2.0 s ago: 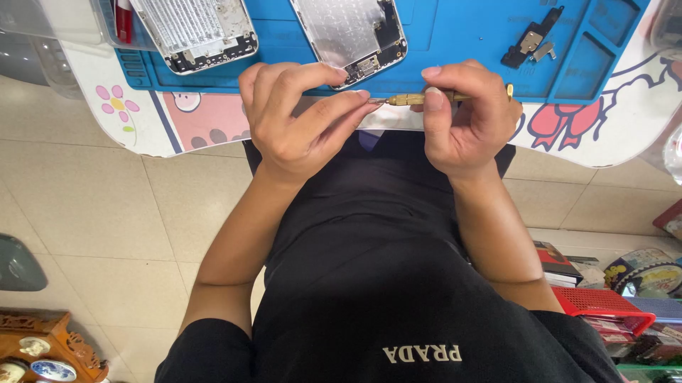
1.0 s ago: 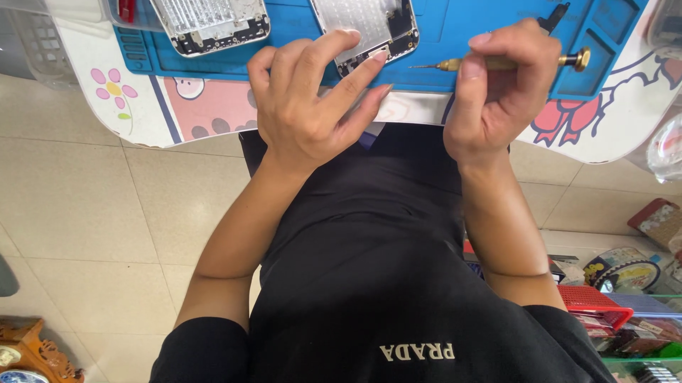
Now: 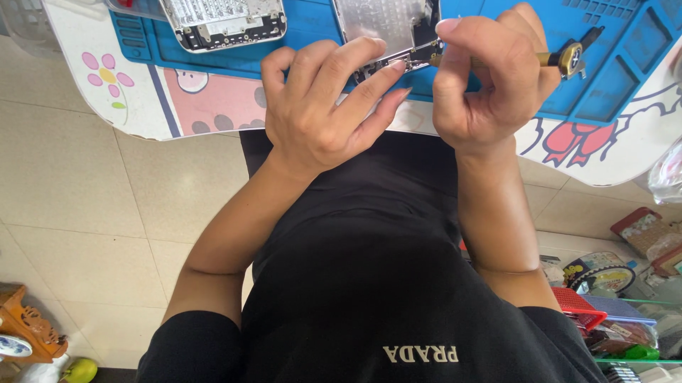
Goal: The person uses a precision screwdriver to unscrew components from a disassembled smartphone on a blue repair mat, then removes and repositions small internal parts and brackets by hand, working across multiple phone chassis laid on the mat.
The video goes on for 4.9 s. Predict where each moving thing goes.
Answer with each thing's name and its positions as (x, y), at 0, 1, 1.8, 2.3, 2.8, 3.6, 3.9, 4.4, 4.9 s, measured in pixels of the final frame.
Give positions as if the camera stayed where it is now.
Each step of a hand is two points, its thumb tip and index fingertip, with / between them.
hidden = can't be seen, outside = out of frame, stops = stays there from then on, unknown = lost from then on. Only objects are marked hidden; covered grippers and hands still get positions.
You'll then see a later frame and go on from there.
gold precision screwdriver: (496, 60) (490, 65) (479, 65) (469, 57) (451, 80) (447, 75) (444, 71) (440, 67) (433, 84)
left hand: (389, 91)/(397, 58) (387, 94)/(394, 60) (388, 87)/(389, 63) (384, 94)/(384, 74) (378, 103)/(380, 78) (374, 106)/(381, 79) (377, 103)/(381, 81) (379, 105)/(384, 80) (378, 101)/(383, 76)
right hand: (462, 38)/(453, 26) (454, 44)/(440, 33) (453, 56)/(422, 34) (443, 67)/(410, 59) (411, 76)/(506, 72) (410, 64)/(498, 39) (407, 58)/(507, 71) (404, 60)/(482, 55) (423, 86)/(448, 89)

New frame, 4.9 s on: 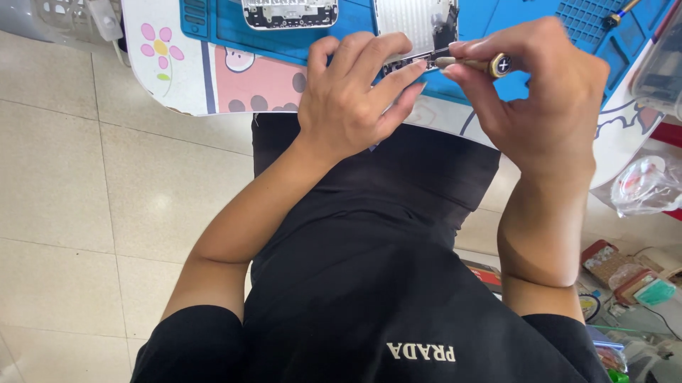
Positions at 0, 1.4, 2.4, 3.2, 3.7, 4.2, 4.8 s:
gold precision screwdriver: (471, 64) hidden (615, 85) (625, 108) (626, 93) (614, 97) (590, 86)
left hand: (410, 88)/(419, 63) (417, 80)/(428, 60) (421, 82)/(432, 45) (416, 76)/(420, 40) (416, 77)/(417, 43) (417, 76)/(424, 41) (418, 77)/(425, 40)
right hand: (459, 67)/(487, 65) (471, 68)/(465, 36) (649, 95)/(639, 95) (642, 138)/(621, 119) (639, 124)/(614, 103) (635, 122)/(605, 102) (603, 95)/(572, 86)

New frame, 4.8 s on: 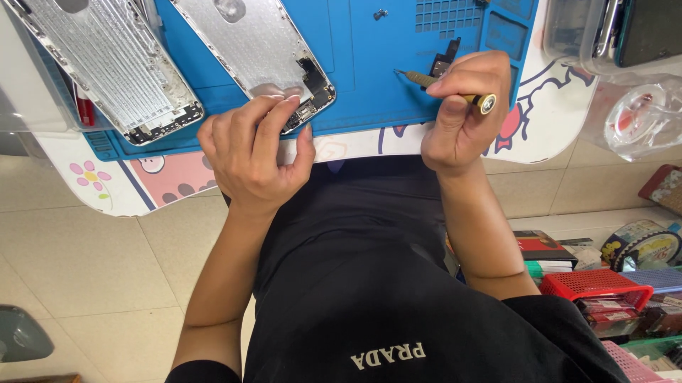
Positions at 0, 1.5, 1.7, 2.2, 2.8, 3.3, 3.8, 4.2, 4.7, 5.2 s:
gold precision screwdriver: (445, 88) (443, 83) (450, 86) (396, 102) (368, 110) (361, 117) stops
left hand: (307, 124)/(292, 98) (308, 122)/(291, 98) (307, 120)/(292, 96) (319, 130)/(288, 107) (315, 133)/(293, 121) (312, 131)/(297, 125) stops
right hand: (451, 99)/(438, 88) (446, 93)/(437, 81) (465, 97)/(454, 77) (413, 113)/(412, 87) (387, 103)/(381, 94) (372, 111)/(369, 103) (376, 106)/(372, 99) stops

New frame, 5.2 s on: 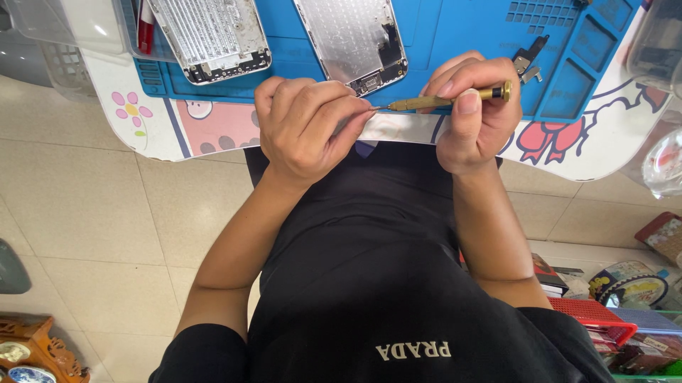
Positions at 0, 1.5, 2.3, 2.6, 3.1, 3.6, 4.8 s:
gold precision screwdriver: (443, 100) (441, 97) (449, 91) (460, 83) (436, 65) (411, 75) (392, 98)
left hand: (374, 108)/(362, 102) (374, 109)/(363, 102) (360, 102)/(353, 82) (355, 105)/(348, 81) (350, 106)/(342, 78) (353, 106)/(346, 79) (351, 112)/(342, 88)
right hand: (466, 94)/(455, 84) (434, 96)/(430, 83) (443, 95)/(438, 78) (440, 86)/(460, 72) (416, 72)/(411, 61) (376, 75)/(387, 70) (353, 98)/(352, 76)

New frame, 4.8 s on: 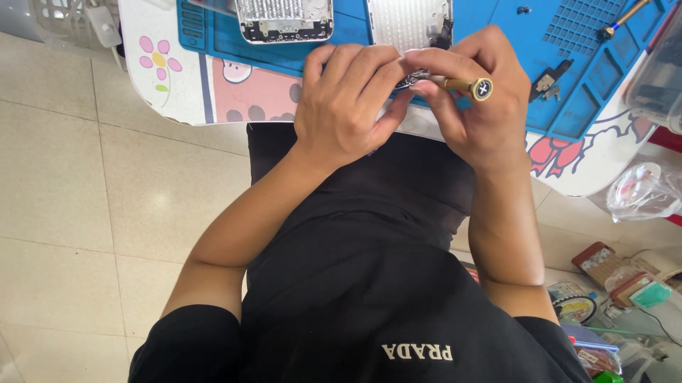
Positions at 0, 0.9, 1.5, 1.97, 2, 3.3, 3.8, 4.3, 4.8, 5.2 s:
gold precision screwdriver: (453, 84) (443, 76) (446, 80) (451, 81) (451, 81) (588, 155) (580, 151) (579, 148) (568, 148) (564, 148)
small silver metal bracket: (551, 93) hidden hidden hidden hidden (562, 102) (557, 105) (546, 116) (534, 124) (533, 124)
left hand: (398, 95)/(404, 66) (404, 93)/(415, 60) (408, 94)/(411, 61) (413, 88)/(414, 61) (413, 88)/(415, 60) (415, 89)/(421, 66) (412, 90)/(419, 66) (413, 87)/(420, 64) stops
right hand: (410, 79)/(419, 54) (431, 81)/(472, 78) (416, 96)/(441, 49) (432, 86)/(442, 57) (433, 85)/(443, 57) (564, 122)/(585, 109) (558, 112)/(580, 98) (552, 122)/(563, 121) (538, 127)/(551, 128) (535, 126)/(551, 126)

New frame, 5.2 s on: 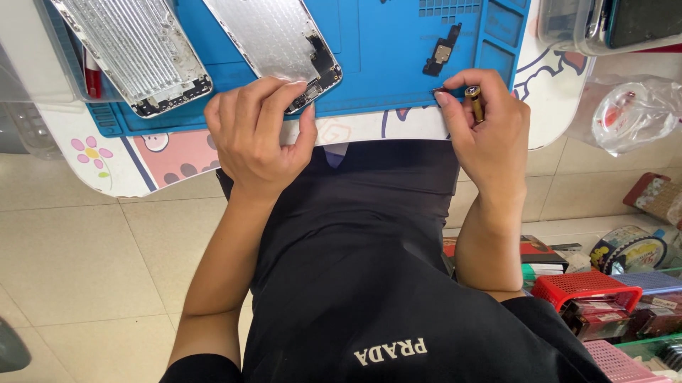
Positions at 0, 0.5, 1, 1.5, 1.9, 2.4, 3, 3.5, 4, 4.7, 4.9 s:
gold precision screwdriver: (475, 103) (482, 106) (455, 75) (425, 11) (422, 8) (414, 9) (412, 18) (384, 67) (324, 92) (311, 90) (308, 91)
tiny black phone part: (385, 1) (385, 1) (385, 1) (385, 1) (384, 4) (383, 4) (383, 5) (350, 61) (306, 97) hidden hidden
left hand: (308, 103)/(298, 84) (309, 104)/(298, 86) (307, 108)/(297, 90) (309, 106)/(297, 89) (311, 106)/(299, 89) (310, 106)/(298, 88) (309, 107)/(297, 89) (309, 112)/(291, 89) (312, 119)/(285, 83) (323, 128)/(285, 89) (324, 128)/(284, 87)
right hand: (441, 93)/(454, 88) (438, 90)/(449, 85) (420, 63)/(424, 62) (398, 16)/(416, 19) (395, 10)/(404, 9) (394, 8)/(396, 0) (389, 16)/(398, 19) (355, 62)/(363, 58) (313, 100)/(314, 87) (304, 99)/(319, 88) (300, 100)/(317, 89)

